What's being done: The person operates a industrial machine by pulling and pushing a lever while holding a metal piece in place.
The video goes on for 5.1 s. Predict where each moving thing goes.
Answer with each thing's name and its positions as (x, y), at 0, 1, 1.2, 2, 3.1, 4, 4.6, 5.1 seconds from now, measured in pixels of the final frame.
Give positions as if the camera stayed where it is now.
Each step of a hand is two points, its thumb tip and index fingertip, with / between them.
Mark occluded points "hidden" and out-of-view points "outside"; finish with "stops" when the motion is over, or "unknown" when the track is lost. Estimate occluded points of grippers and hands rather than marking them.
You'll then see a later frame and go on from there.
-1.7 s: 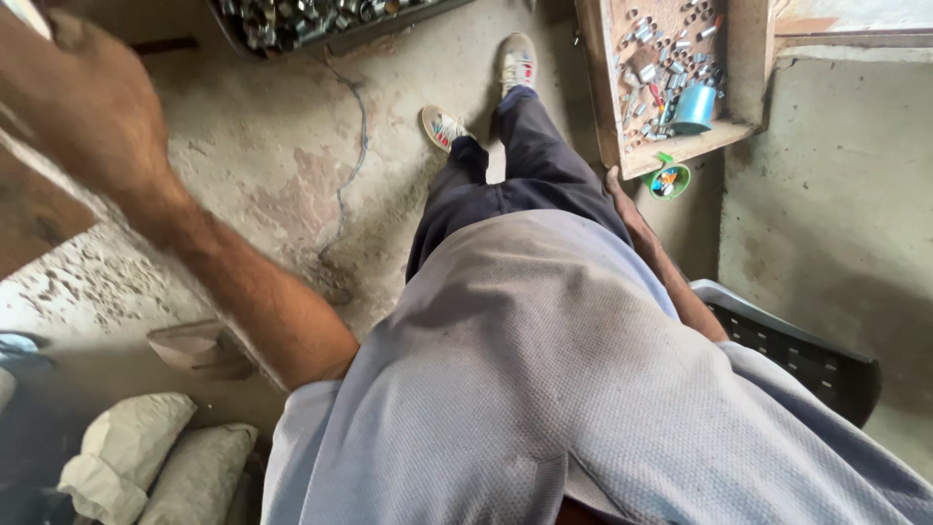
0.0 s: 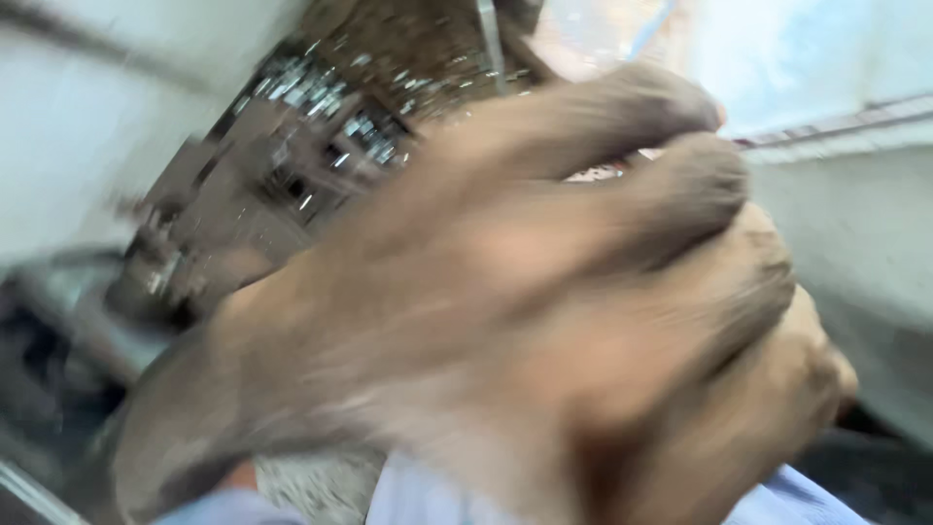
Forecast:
long steel lever: hidden (298, 98) (298, 92) (142, 117) (154, 152) (278, 107) (336, 80) (95, 133)
round metal handwheel: hidden (577, 146) (582, 149) (552, 152) (585, 160) (639, 238) (653, 270) (571, 179)
left hand: (654, 87)/(570, 110) (362, 218)/(324, 196) (339, 204)/(295, 181) (92, 298)/(69, 276) (99, 402)/(107, 366) (117, 283)/(142, 252) (130, 171)/(180, 174) (75, 389)/(42, 356)
right hand: (577, 291)/(578, 296) (559, 158)/(585, 150) (560, 160)/(581, 163) (537, 165)/(552, 168) (546, 165)/(549, 163) (575, 228)/(577, 245) (617, 267)/(612, 255) (526, 198)/(522, 209)

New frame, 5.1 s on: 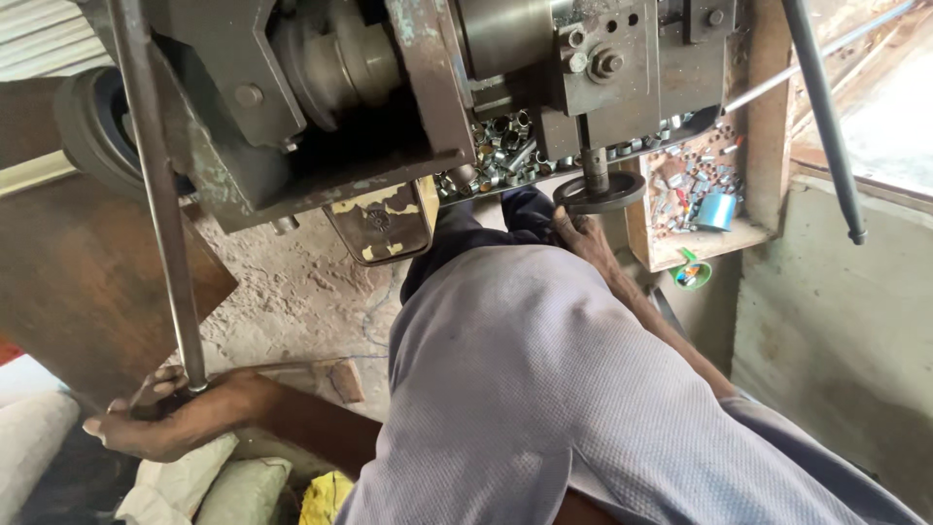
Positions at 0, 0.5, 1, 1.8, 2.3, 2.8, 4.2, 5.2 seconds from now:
long steel lever: (162, 197) (164, 190) (164, 191) (173, 201) (173, 200) (176, 201) (182, 193) (180, 193)
left hand: (164, 429)/(132, 399) (97, 421)/(141, 391) (103, 426)/(137, 389) (111, 427)/(146, 392) (115, 431)/(151, 392) (113, 428)/(144, 391) (112, 413)/(141, 376) (113, 418)/(138, 376)
right hand: (555, 213)/(551, 222) (634, 221)/(625, 218) (580, 229)/(565, 218) (694, 188)/(640, 205) (697, 176)/(635, 187) (693, 181)/(648, 219) (629, 198)/(626, 191) (697, 170)/(633, 181)

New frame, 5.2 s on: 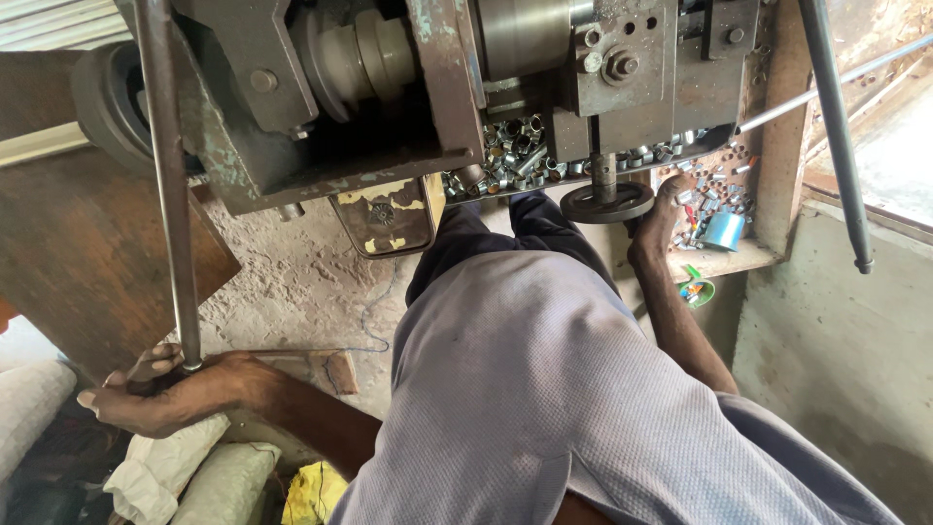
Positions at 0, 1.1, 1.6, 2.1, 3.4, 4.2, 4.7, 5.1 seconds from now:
left hand: (92, 413)/(120, 370) (109, 407)/(138, 377) (88, 407)/(117, 370) (91, 411)/(119, 376) (94, 405)/(131, 378) stops
right hand: (688, 184)/(626, 192) (584, 212)/(581, 213) (632, 209)/(622, 205) (677, 184)/(629, 191) (558, 223)/(561, 237) (564, 230)/(568, 238) (688, 183)/(633, 192) (681, 178)/(620, 187)

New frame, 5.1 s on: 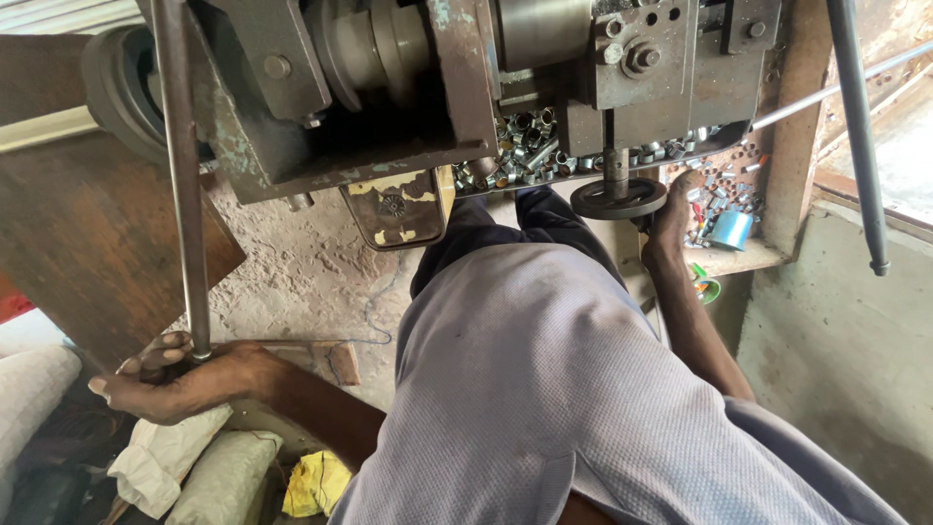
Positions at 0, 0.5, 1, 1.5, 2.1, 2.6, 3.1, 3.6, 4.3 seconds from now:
left hand: (103, 394)/(143, 364) (103, 389)/(141, 361) (121, 384)/(155, 363) (106, 391)/(135, 359) (104, 387)/(146, 362) (104, 391)/(145, 361) (104, 380)/(144, 358) (101, 389)/(142, 362) (104, 389)/(145, 365)
right hand: (699, 177)/(635, 184) (643, 208)/(633, 217) (606, 203)/(605, 204) (594, 217)/(591, 215) (700, 179)/(645, 188) (622, 208)/(605, 230) (588, 228)/(583, 238) (596, 233)/(597, 230) (702, 187)/(647, 197)

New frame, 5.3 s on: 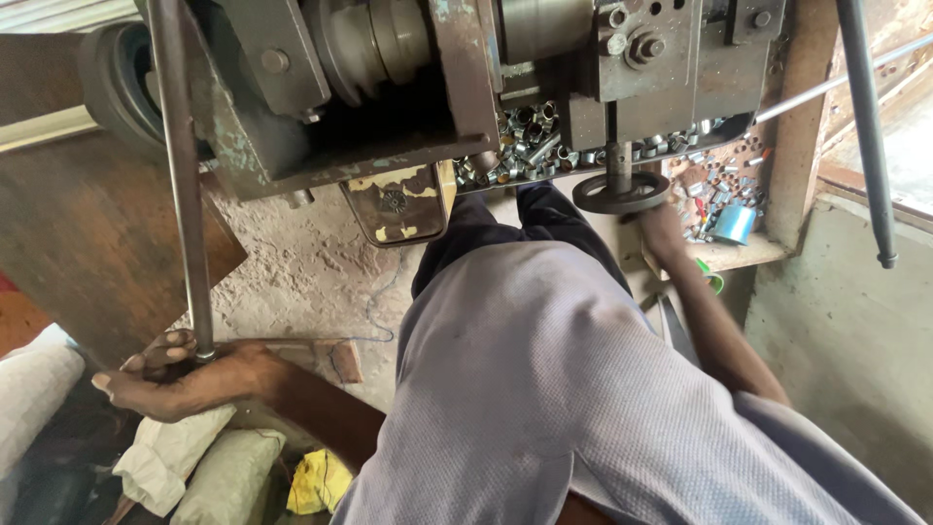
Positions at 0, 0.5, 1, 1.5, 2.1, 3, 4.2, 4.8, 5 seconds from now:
left hand: (100, 390)/(141, 367) (128, 392)/(132, 362) (100, 399)/(137, 369) (104, 388)/(149, 364) (106, 396)/(148, 369) (118, 397)/(146, 367) (101, 397)/(146, 376) stops
right hand: (632, 200)/(622, 207) (604, 196)/(599, 198) (593, 207)/(592, 209) (707, 181)/(651, 186) (671, 188)/(636, 223) (599, 200)/(600, 202) (699, 178)/(641, 189) (567, 209)/(573, 229) (652, 225)/(638, 226)

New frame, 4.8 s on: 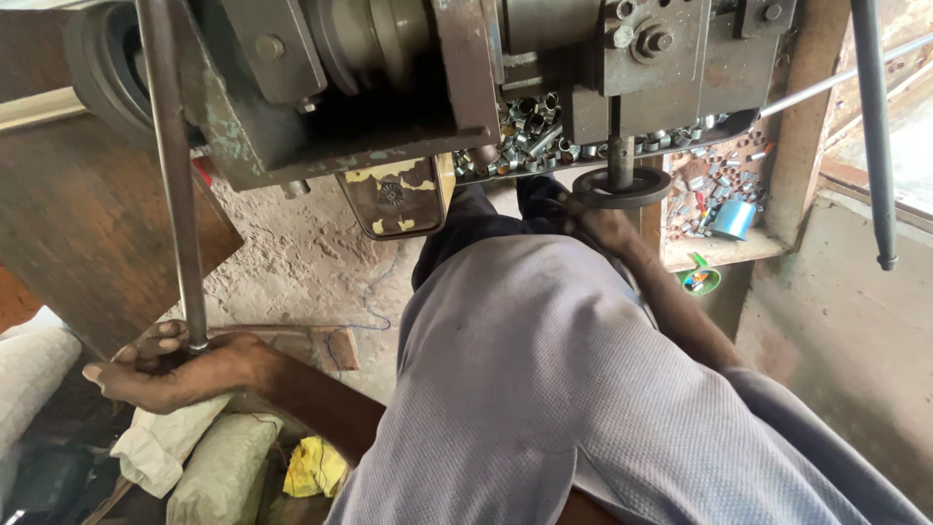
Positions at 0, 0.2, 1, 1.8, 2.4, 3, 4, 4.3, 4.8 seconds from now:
right hand: (565, 199)/(571, 220) (651, 216)/(637, 218) (639, 213)/(619, 214) (706, 171)/(644, 178) (580, 196)/(583, 210) (598, 189)/(594, 193) (703, 176)/(650, 179) (707, 172)/(648, 178) (624, 204)/(616, 203)

